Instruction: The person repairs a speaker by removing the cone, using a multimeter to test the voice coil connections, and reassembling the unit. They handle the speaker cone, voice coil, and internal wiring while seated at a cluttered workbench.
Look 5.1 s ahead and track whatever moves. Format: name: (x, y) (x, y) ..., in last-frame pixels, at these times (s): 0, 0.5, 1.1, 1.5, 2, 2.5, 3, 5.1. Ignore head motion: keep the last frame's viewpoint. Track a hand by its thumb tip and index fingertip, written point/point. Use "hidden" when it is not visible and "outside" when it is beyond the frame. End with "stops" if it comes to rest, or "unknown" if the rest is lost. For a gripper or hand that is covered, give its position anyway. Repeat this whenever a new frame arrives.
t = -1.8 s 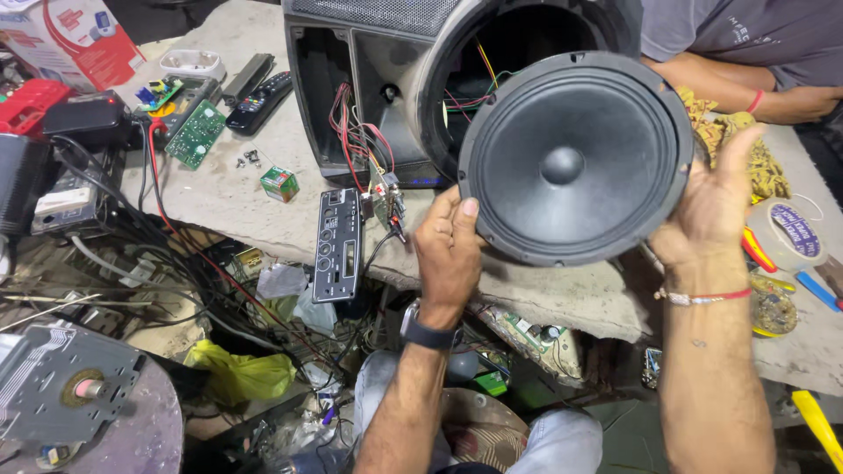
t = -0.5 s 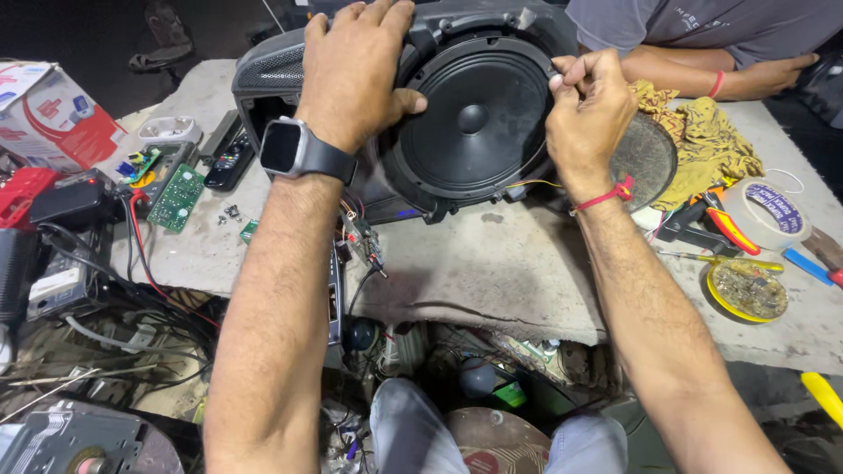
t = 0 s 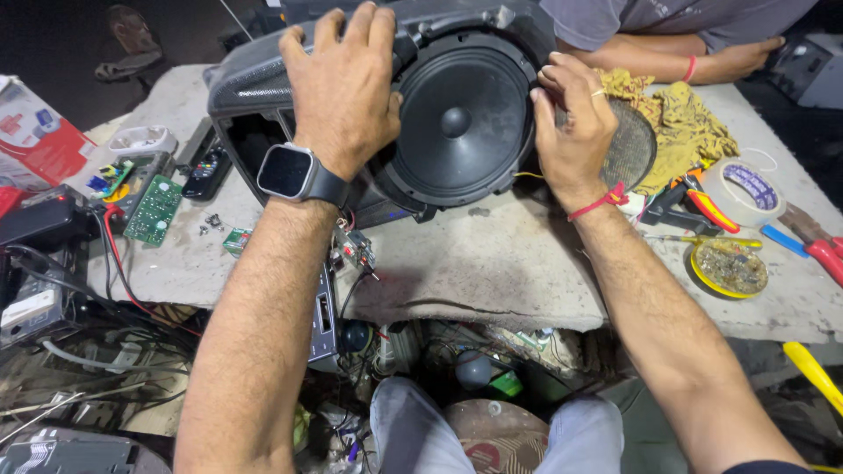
round black speaker driver: (456, 121) (452, 116) (456, 111) (453, 114) (451, 112) (449, 115) (438, 112) (459, 109)
black speaker cabinet: (382, 105) (381, 110) (384, 110) (381, 110) (380, 110) (378, 123) (366, 135) (380, 104)
left hand: (394, 103)/(383, 12) (393, 97)/(382, 24) (384, 92)/(383, 27) (381, 92)/(381, 26) (379, 91)/(378, 28) (382, 91)/(378, 57) (383, 90)/(373, 96) (390, 82)/(387, 26)
right hand: (530, 98)/(549, 68) (497, 167)/(566, 70) (500, 159)/(547, 101) (509, 158)/(543, 115) (512, 153)/(532, 115) (509, 156)/(503, 133) (498, 153)/(498, 132) (512, 150)/(515, 109)

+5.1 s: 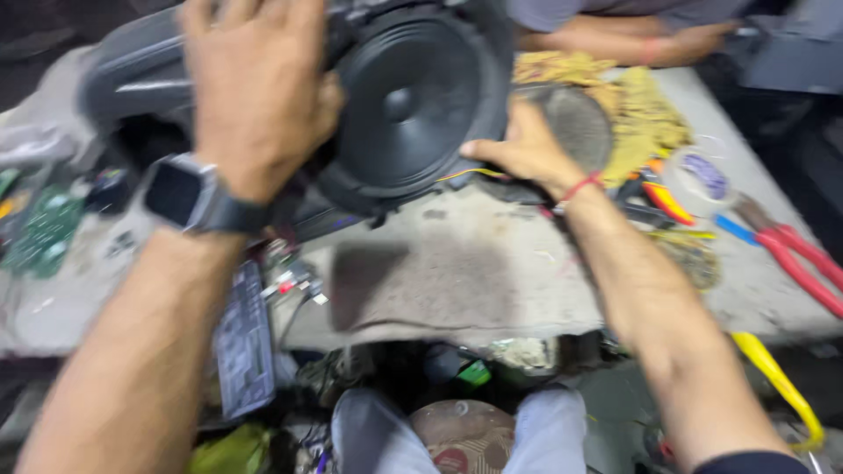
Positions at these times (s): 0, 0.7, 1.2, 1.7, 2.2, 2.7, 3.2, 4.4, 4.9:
round black speaker driver: (402, 105) (384, 110) (390, 110) (386, 130) (387, 131) (387, 128) (387, 129) (383, 109) (383, 107)
black speaker cabinet: (310, 105) (295, 105) (297, 104) (303, 169) (304, 179) (299, 178) (299, 177) (290, 148) (288, 139)
small green circuit board with knobs and wires: (290, 274) (290, 274) (290, 274) (290, 274) (281, 285) (269, 287) (273, 285) stops
left hand: (318, 79)/(305, 12) (280, 106)/(269, 36) (285, 102)/(272, 25) unknown
right hand: (463, 146)/(462, 101) (457, 152)/(465, 91) (461, 153)/(470, 94) (445, 151)/(446, 127) (444, 154)/(434, 123) (447, 152)/(443, 114) (447, 153)/(442, 116) (450, 149)/(449, 106) (451, 148)/(451, 106)

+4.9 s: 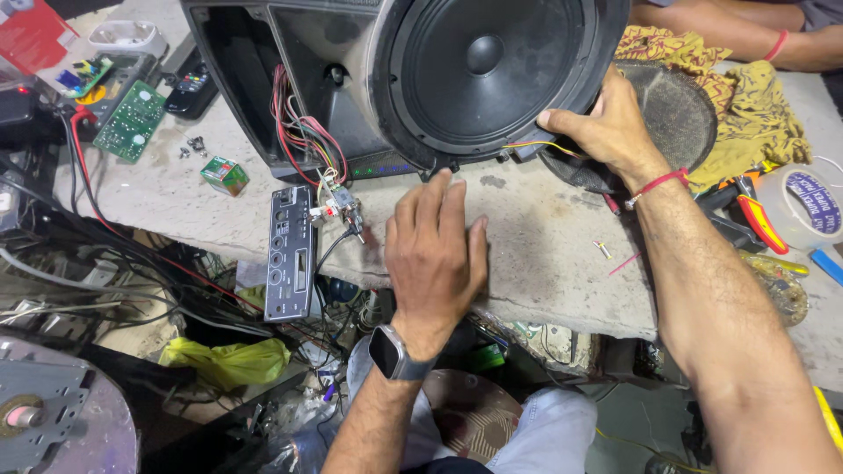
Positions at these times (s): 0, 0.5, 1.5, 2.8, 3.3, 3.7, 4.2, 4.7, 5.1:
round black speaker driver: (485, 55) (485, 51) (485, 46) (488, 43) (495, 40) (500, 37) (505, 34) stops
black speaker cabinet: (379, 68) (387, 46) (386, 85) (398, 87) (406, 87) (412, 87) (419, 86) stops
left hand: (479, 222)/(457, 184) (477, 181)/(432, 120) (372, 230)/(351, 242) (369, 227)/(366, 243) (374, 225)/(353, 236) (375, 228)/(358, 237) (368, 231)/(365, 245) (369, 230)/(368, 238) (375, 231)/(372, 247)
right hand: (545, 117)/(558, 70) (548, 113)/(560, 69) (543, 113)/(544, 68) (544, 104)/(542, 80) unknown

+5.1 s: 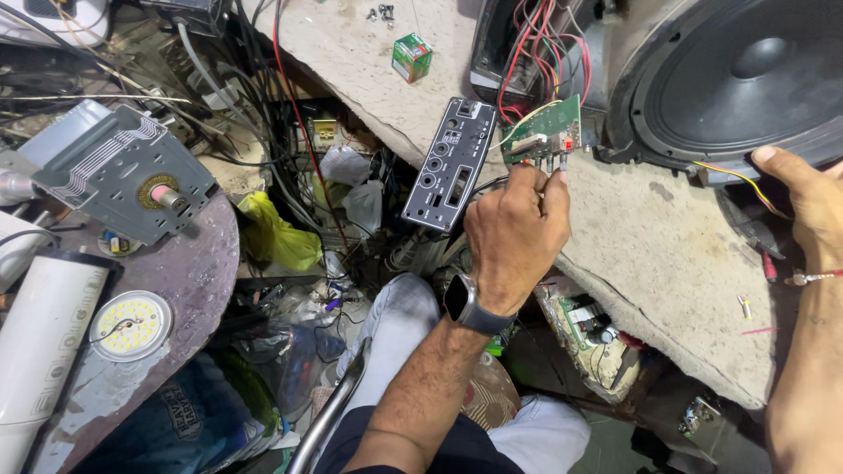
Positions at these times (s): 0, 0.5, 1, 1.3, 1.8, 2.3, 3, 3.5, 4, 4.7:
black speaker cabinet: (626, 59) (619, 59) (625, 57) (619, 49) (654, 1) outside outside outside outside (646, 1)
left hand: (560, 179)/(543, 193) (549, 177)/(539, 185) (555, 182)/(525, 175) (547, 174)/(527, 162) (559, 169)/(539, 173) stops
right hand: (761, 163)/(772, 162) (756, 156)/(784, 122) (766, 160)/(795, 118) (761, 158)/(789, 117) (776, 157)/(809, 120) (772, 158)/(815, 114) (769, 158)/(827, 112) stops

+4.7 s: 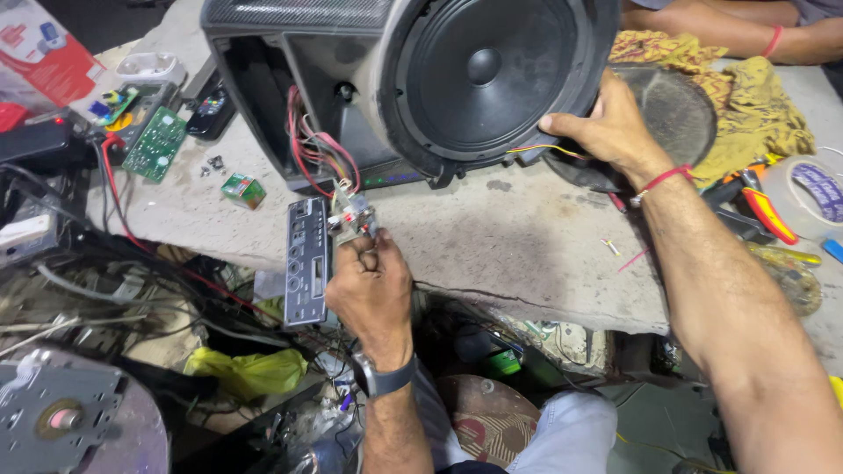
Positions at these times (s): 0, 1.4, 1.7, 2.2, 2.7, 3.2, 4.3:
black speaker cabinet: (382, 76) (379, 105) stops
right hand: (548, 121)/(558, 70) (540, 122)/(544, 78) (539, 123)/(544, 81) (537, 123)/(541, 83) (537, 122)/(540, 80) (536, 123)/(540, 80) (541, 127)/(547, 87)

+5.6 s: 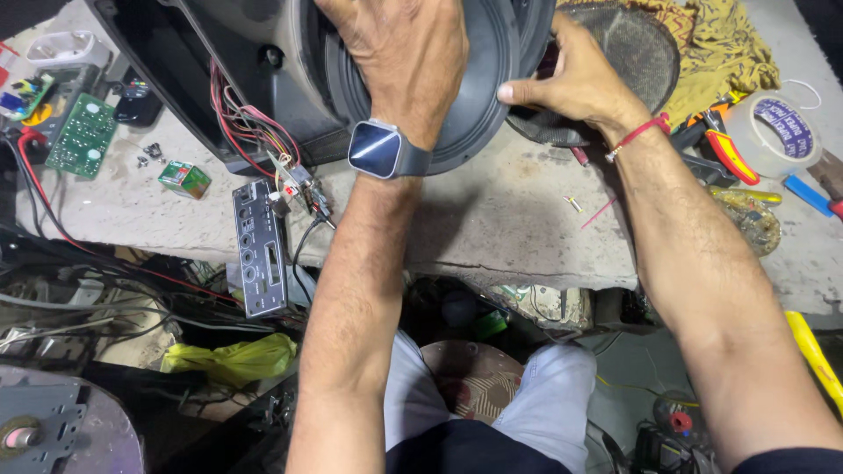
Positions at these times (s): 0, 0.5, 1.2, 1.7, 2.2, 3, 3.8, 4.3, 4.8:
round black speaker driver: (441, 79) (443, 81) (464, 111) (495, 186) (459, 220) (460, 169) (479, 177) (468, 173) (477, 167)
black speaker cabinet: (296, 66) (294, 66) (278, 47) (297, 42) (333, 52) stops
small yellow screwdriver: (744, 195) (744, 195) (744, 195) (744, 195) (744, 195) (744, 195) (744, 195) (709, 195) hidden
right hand: (502, 102)/(519, 23) (504, 103)/(530, 7) (526, 45)/(525, 32) (499, 68)/(525, 29) (504, 173)/(475, 140) (473, 212)/(506, 113) (568, 302)/(599, 286) (747, 211)/(737, 181) unknown

